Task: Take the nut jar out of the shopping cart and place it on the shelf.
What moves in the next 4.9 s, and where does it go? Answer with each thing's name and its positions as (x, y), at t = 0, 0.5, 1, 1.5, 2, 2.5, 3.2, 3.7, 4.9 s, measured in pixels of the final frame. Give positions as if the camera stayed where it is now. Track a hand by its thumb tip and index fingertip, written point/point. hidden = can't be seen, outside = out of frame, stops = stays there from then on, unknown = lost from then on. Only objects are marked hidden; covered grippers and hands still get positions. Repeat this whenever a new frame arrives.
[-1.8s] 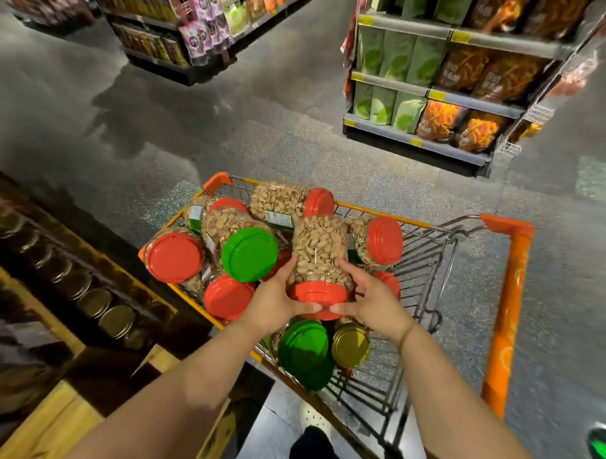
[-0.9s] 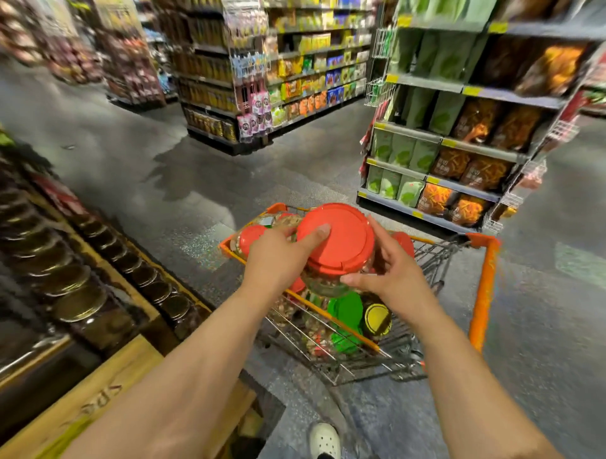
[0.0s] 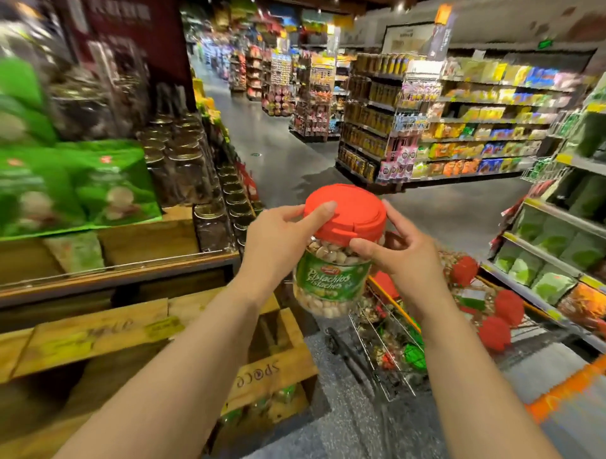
red-lidded pistachio jar: (338, 252) (150, 358) outside outside outside outside outside outside outside
left hand: (333, 199)/(323, 211) (119, 299)/(127, 304) outside outside outside outside outside outside outside
right hand: (350, 250)/(376, 198) (156, 356)/(189, 267) outside outside outside outside outside outside outside

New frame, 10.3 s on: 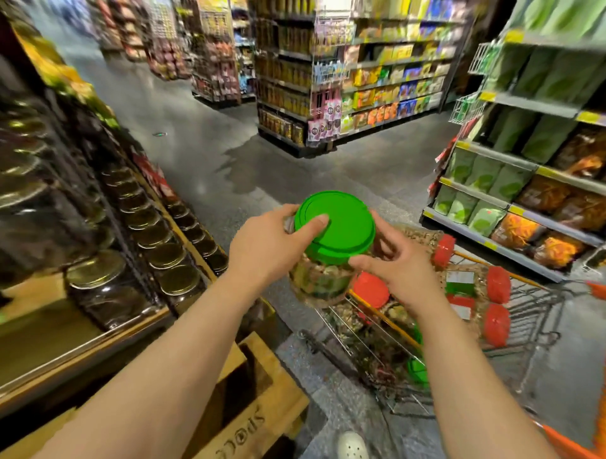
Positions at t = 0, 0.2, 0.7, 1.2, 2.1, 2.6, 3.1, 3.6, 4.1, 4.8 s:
green-lidded mixed nut jar: (329, 248) (297, 268) (324, 312) outside hidden hidden hidden outside outside outside
left hand: (327, 213)/(307, 209) (288, 219)/(275, 211) (293, 247)/(278, 236) outside/(274, 391) unknown
right hand: (349, 267)/(366, 213) (320, 285)/(338, 216) (361, 332)/(375, 227) outside/(400, 375) unknown

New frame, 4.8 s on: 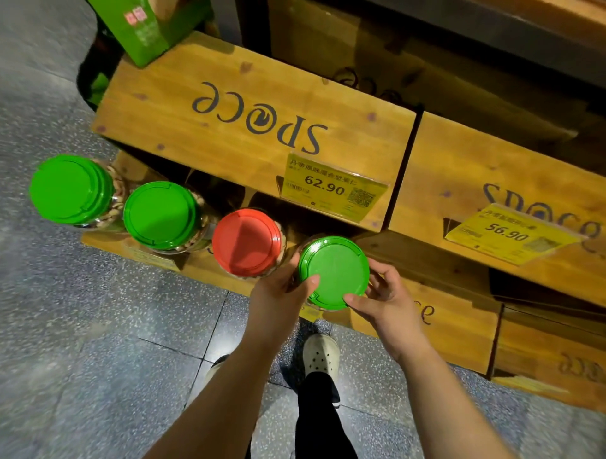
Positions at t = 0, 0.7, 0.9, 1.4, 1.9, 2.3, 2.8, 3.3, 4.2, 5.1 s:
left hand: (315, 278)/(313, 260) (311, 271)/(306, 258) (310, 271)/(302, 258) (311, 279)/(301, 274) (369, 342)/(329, 282) unknown
right hand: (338, 304)/(356, 263) (336, 297)/(353, 262) (336, 298)/(352, 263) (336, 295)/(353, 263) (380, 350)/(403, 308) unknown

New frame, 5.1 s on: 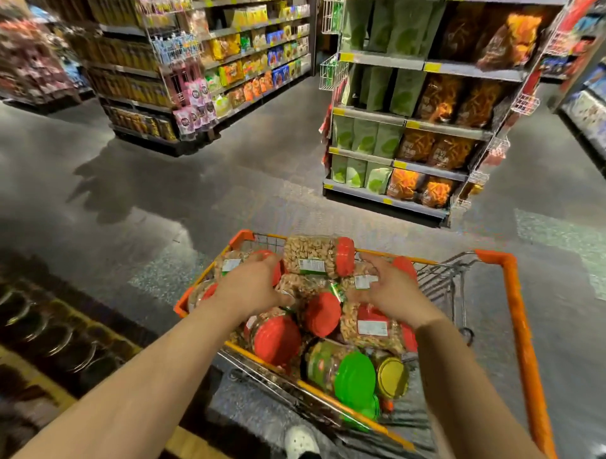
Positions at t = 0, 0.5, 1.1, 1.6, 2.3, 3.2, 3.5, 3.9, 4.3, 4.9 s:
red-lidded pistachio jar: (319, 256) (319, 256) (324, 253) (317, 242) (194, 391) hidden hidden hidden hidden hidden
left hand: (294, 302)/(280, 249) (306, 268)/(293, 230) (315, 267)/(296, 231) (311, 257)/(286, 217) outside/(113, 344) unknown
right hand: (344, 296)/(358, 253) (340, 262)/(356, 237) (329, 263)/(347, 235) (331, 254)/(352, 217) outside/(260, 303) unknown

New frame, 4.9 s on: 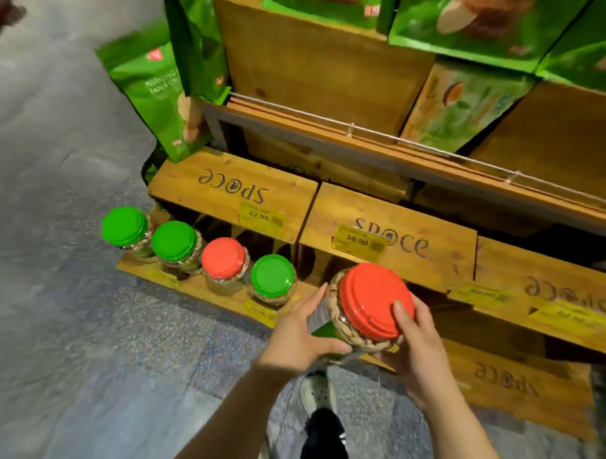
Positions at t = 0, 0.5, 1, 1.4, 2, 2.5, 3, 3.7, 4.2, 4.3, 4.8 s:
red-lidded pistachio jar: (360, 310) (342, 310) (328, 300) (323, 299) (322, 301) (324, 288) (324, 288) hidden hidden hidden hidden
left hand: (353, 351)/(326, 281) (337, 339)/(315, 293) (325, 309)/(313, 288) (318, 303)/(304, 287) (326, 318)/(301, 302) outside/(405, 381) unknown
right hand: (392, 299)/(393, 288) (352, 313)/(365, 299) (327, 307)/(347, 289) (323, 307)/(339, 291) (346, 320)/(365, 309) outside/(461, 428) unknown

